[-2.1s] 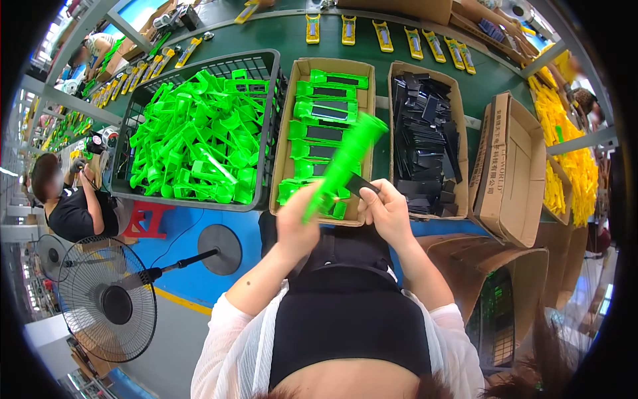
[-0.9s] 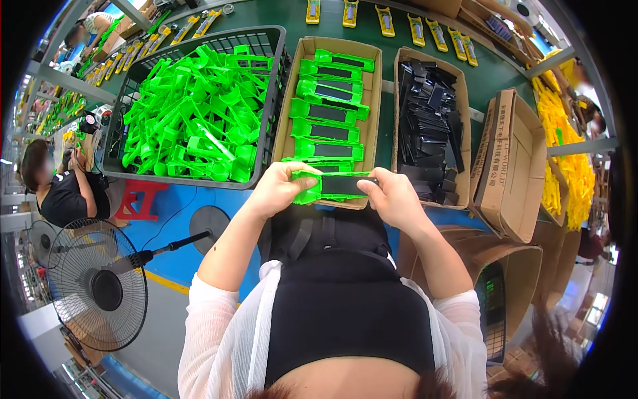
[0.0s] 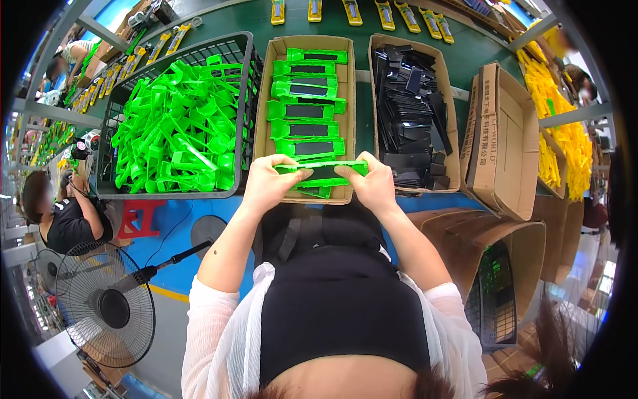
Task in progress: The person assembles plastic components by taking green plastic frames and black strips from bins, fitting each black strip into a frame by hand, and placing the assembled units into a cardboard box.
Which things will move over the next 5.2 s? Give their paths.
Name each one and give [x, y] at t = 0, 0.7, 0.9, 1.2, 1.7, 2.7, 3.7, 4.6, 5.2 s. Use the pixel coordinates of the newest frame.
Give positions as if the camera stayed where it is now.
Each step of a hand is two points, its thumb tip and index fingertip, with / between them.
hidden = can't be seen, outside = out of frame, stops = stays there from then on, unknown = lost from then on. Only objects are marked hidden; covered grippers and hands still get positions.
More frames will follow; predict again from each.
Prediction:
green plastic frame: [321, 174] [308, 179] [309, 171] [316, 166] [316, 157] [310, 153] stops
black strip: [323, 173] [314, 179] [316, 177] [323, 170] [325, 156] [311, 153] stops
green plastic frame: hidden hidden hidden hidden hidden [176, 115] [321, 178] [313, 191] [318, 183]
black strip: hidden hidden hidden hidden hidden [344, 172] [331, 171] [328, 188] [322, 183]
left hand: [308, 174]/[300, 173] [322, 182]/[310, 172] [313, 193]/[311, 173] [322, 209]/[316, 204] [321, 168]/[311, 144] [164, 129]/[167, 124] [288, 201]/[297, 190] [295, 192]/[299, 190] [297, 188]/[303, 183]
right hand: [338, 169]/[358, 175] [322, 197]/[337, 177] [386, 160]/[392, 155] [406, 160]/[410, 152] [392, 157]/[393, 153] [352, 177]/[357, 182] [364, 168]/[361, 179] [345, 185]/[350, 192] [342, 175]/[368, 165]

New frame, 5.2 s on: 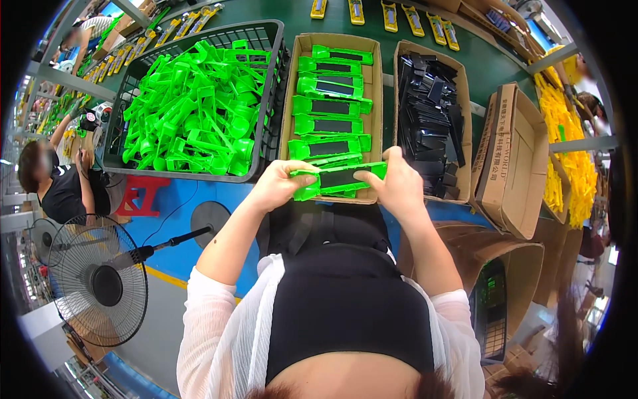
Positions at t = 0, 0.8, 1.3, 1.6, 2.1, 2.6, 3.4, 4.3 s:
green plastic frame: [337, 179] [342, 149] [326, 174] [335, 175] stops
black strip: [340, 179] [334, 152] [332, 172] [329, 186] stops
green plastic frame: hidden hidden hidden hidden [194, 78] [362, 143] [323, 133] [330, 182]
black strip: hidden hidden hidden hidden [403, 153] [362, 165] [357, 172] [339, 180]
left hand: [314, 181]/[320, 177] [339, 165]/[330, 153] [345, 208]/[334, 203] [293, 140]/[296, 136] [187, 105]/[182, 100] [337, 164]/[352, 161] [299, 160]/[311, 152] [310, 182]/[316, 178]
right hand: [360, 174]/[386, 166] [390, 160]/[397, 157] [428, 176]/[433, 168] [424, 175]/[425, 171] [411, 160]/[415, 153] [376, 169]/[373, 160] [378, 176]/[379, 182] [357, 178]/[371, 185]

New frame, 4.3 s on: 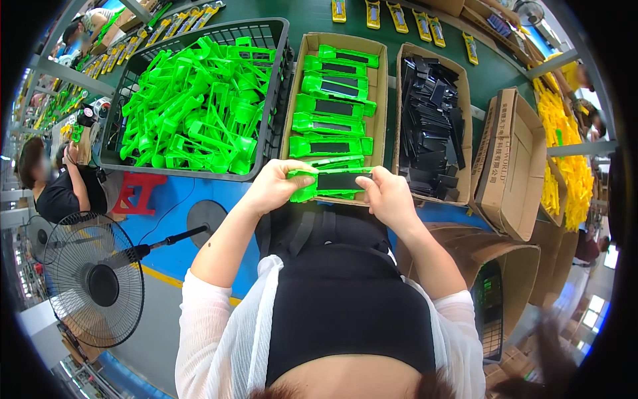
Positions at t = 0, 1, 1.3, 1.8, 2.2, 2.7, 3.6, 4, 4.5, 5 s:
green plastic frame: [332, 183] [335, 185] [333, 154] [339, 157] [330, 151] stops
black strip: [341, 181] [344, 185] [335, 158] [344, 158] [334, 152] stops
left hand: [313, 182]/[318, 178] [344, 184]/[328, 185] [340, 163]/[326, 143] [339, 182]/[339, 145] [271, 112]/[265, 98] [185, 114]/[167, 99] [212, 92]/[181, 79] [232, 83]/[220, 85] [223, 94]/[211, 81] [214, 139]/[218, 111]
right hand: [359, 179]/[373, 186] [342, 195]/[365, 184] [359, 175]/[372, 163] [449, 147]/[456, 145] [449, 146]/[452, 146] [410, 168]/[413, 165] [422, 166]/[425, 163] [423, 169]/[426, 166] [422, 169]/[424, 163] [426, 166]/[435, 173]

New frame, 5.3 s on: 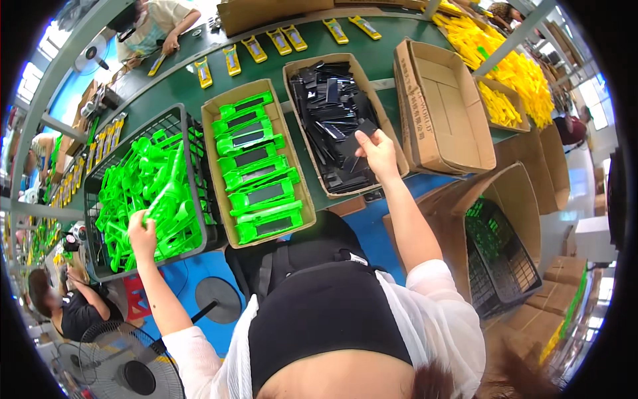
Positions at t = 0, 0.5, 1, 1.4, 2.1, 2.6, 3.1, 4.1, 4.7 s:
green plastic frame: [164, 190] [219, 188] [273, 221] [266, 206] [261, 214] [266, 222] [266, 214] [273, 220] [279, 226]
black strip: [365, 135] [311, 174] [291, 222] [305, 162] [290, 209] [286, 212] [281, 207] [283, 215] [290, 223]
left hand: [147, 220]/[144, 212] [213, 223]/[206, 218] [216, 191]/[258, 192] [255, 217]/[259, 206] [253, 218]/[258, 211] [258, 222]/[263, 218] [258, 220]/[262, 215] [261, 225]/[264, 220] [289, 224]/[281, 226]
right hand: [356, 133]/[357, 138] [308, 177]/[304, 175] [290, 227]/[284, 223] [310, 174]/[302, 166] [298, 200]/[304, 194] [293, 208]/[303, 199] [291, 200]/[304, 180] [295, 206]/[306, 205] [289, 245]/[294, 211]

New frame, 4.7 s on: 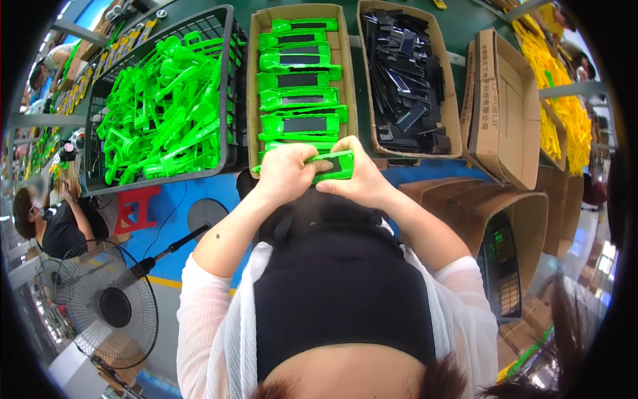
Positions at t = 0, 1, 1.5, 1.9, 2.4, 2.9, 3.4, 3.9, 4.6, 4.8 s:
green plastic frame: [317, 167] [299, 135] [297, 135] [305, 146] [324, 167] [307, 142] [288, 133] [288, 133] hidden hidden
black strip: [325, 166] [303, 135] [299, 136] [308, 146] [324, 167] [310, 150] [298, 136] hidden hidden hidden
green plastic frame: hidden hidden hidden hidden hidden hidden [186, 92] [169, 97] [285, 119] [309, 103]
black strip: hidden [415, 104] [357, 107] [356, 107] [335, 108] [343, 103] [340, 123] [324, 136] [313, 131] [319, 128]
left hand: [324, 167]/[313, 166] [298, 138]/[293, 121] [284, 139]/[274, 123] [298, 144]/[290, 137] [334, 173]/[324, 162] [335, 153]/[316, 146] [191, 115]/[191, 111] [166, 137]/[170, 132] [277, 161]/[283, 148] [290, 143]/[304, 133]
right hand: [320, 191]/[334, 154] [416, 112]/[417, 104] [359, 113]/[362, 112] [354, 114]/[357, 114] [337, 113]/[332, 116] [343, 110]/[341, 109] [344, 134]/[344, 127] [336, 145]/[341, 143] [334, 129]/[328, 135] [321, 129]/[327, 109]

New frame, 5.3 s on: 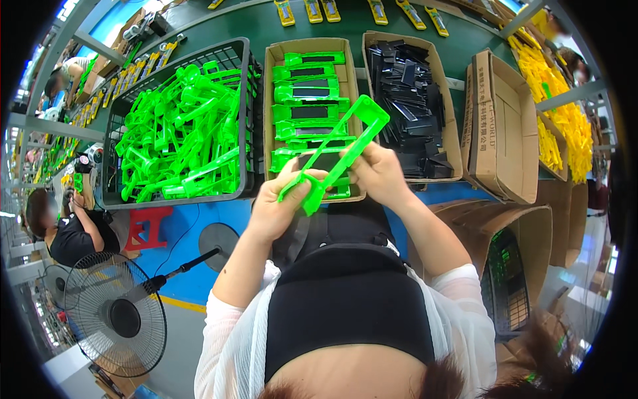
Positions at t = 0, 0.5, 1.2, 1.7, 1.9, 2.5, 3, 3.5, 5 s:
green plastic frame: [337, 153] [308, 187] [312, 187] [320, 186] [321, 185] [309, 168] [311, 165] [311, 165] hidden
black strip: [324, 161] [322, 185] [324, 184] [323, 187] [325, 186] [314, 173] [314, 166] [314, 166] hidden
green plastic frame: hidden hidden hidden hidden hidden hidden [222, 104] [221, 105] [325, 181]
black strip: hidden hidden hidden hidden hidden hidden [403, 107] [383, 143] [339, 177]
left hand: [302, 181]/[315, 172] [287, 188]/[293, 185] [296, 188]/[301, 185] [307, 194]/[290, 191] [314, 185]/[304, 183] [308, 174]/[297, 141] [228, 122]/[226, 113] [232, 127]/[225, 124] [304, 178]/[311, 175]
right hand: [346, 159]/[345, 160] [335, 183]/[342, 186] [335, 182]/[351, 173] [334, 185]/[343, 178] [331, 188]/[347, 178] [404, 121]/[416, 114] [407, 118]/[413, 121] [369, 154]/[373, 152] [352, 176]/[355, 183]

